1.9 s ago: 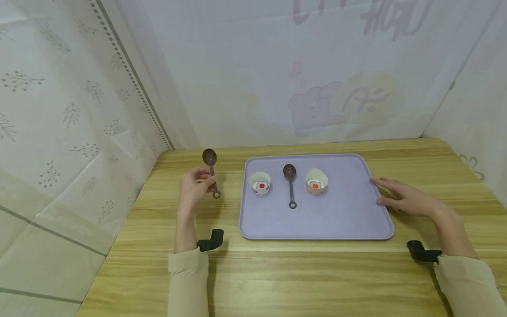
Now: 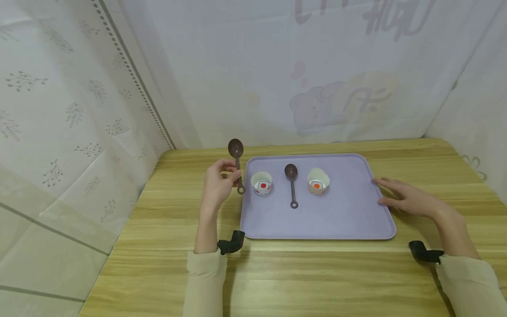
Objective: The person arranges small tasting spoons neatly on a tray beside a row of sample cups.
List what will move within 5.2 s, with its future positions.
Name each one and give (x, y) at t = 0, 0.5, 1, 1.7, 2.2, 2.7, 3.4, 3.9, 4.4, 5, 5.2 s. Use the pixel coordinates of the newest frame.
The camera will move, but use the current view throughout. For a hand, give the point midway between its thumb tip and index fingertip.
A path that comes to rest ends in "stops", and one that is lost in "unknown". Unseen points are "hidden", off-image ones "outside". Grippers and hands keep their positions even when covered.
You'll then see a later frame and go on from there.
brown plastic spoon: (238, 164) (245, 163) (253, 161) (266, 161) (276, 161) (285, 163) (298, 163) (304, 162) (309, 160) (317, 161) (318, 162)
left hand: (233, 169) (240, 168) (247, 167) (262, 166) (271, 166) (281, 168) (293, 167) (301, 167) (305, 164) (313, 164) (315, 164)

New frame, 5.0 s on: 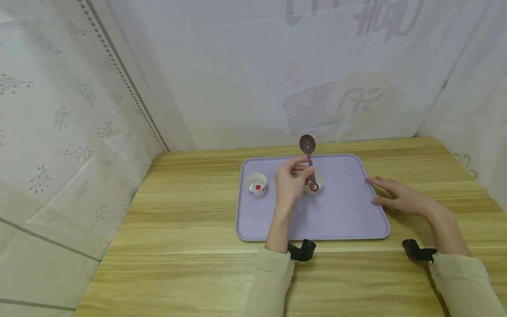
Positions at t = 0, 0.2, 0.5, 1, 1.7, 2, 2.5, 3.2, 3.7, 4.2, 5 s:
brown plastic spoon: (311, 161) (312, 162) (316, 163) (323, 166) (333, 170) (337, 171) (341, 175) (343, 178) (346, 182) (344, 184) (344, 188)
left hand: (307, 164) (309, 165) (313, 165) (319, 167) (329, 171) (333, 172) (337, 175) (340, 179) (342, 182) (341, 185) (341, 191)

